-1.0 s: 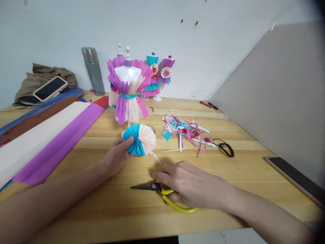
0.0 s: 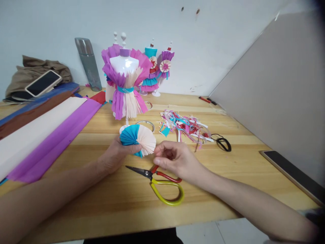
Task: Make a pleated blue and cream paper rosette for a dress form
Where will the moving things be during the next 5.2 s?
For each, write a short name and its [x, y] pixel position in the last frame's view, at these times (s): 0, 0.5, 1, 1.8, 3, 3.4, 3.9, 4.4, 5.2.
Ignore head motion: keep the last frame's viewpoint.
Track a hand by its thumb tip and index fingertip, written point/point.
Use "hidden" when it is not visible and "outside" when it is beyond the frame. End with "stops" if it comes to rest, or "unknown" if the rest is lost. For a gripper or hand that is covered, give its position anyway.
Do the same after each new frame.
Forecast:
blue and cream pleated paper rosette: [138, 140] [143, 136] [142, 135] [147, 138] [144, 145] [145, 146] [149, 147] [143, 149] [134, 135]
left hand: [145, 147]/[145, 137] [146, 150]/[146, 143] [150, 153]/[149, 144] [144, 144]/[151, 145] [150, 157]/[151, 148] [150, 158]/[152, 150] [152, 156]/[155, 148] [149, 148]/[147, 147] [140, 131]/[139, 130]
right hand: [150, 161]/[155, 158] [144, 157]/[156, 156] [150, 147]/[154, 154] [152, 146]/[154, 150] [151, 147]/[158, 149] [151, 149]/[153, 149] [154, 144]/[159, 146] [144, 148]/[150, 147] [140, 143]/[152, 147]

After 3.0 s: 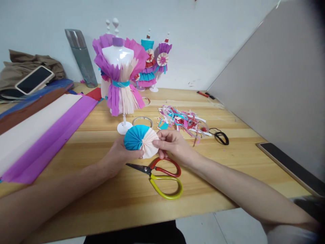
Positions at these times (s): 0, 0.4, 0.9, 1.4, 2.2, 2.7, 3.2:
blue and cream pleated paper rosette: [142, 142] [142, 143] [146, 143] [140, 145] [131, 132] [130, 134] [129, 138]
scissors with red and yellow handles: [153, 174] [153, 174] [153, 174] [153, 174] [153, 174] [152, 174] [174, 164]
left hand: [149, 153]/[150, 144] [148, 154]/[150, 146] [150, 152]/[153, 144] [147, 144]/[145, 143] [137, 127]/[137, 126] [133, 127]/[136, 126] [132, 130]/[133, 129]
right hand: [149, 143]/[156, 145] [149, 145]/[151, 145] [152, 140]/[157, 142] [141, 144]/[148, 143] [138, 139]/[150, 143] [167, 177]/[155, 170] [181, 167]/[169, 158]

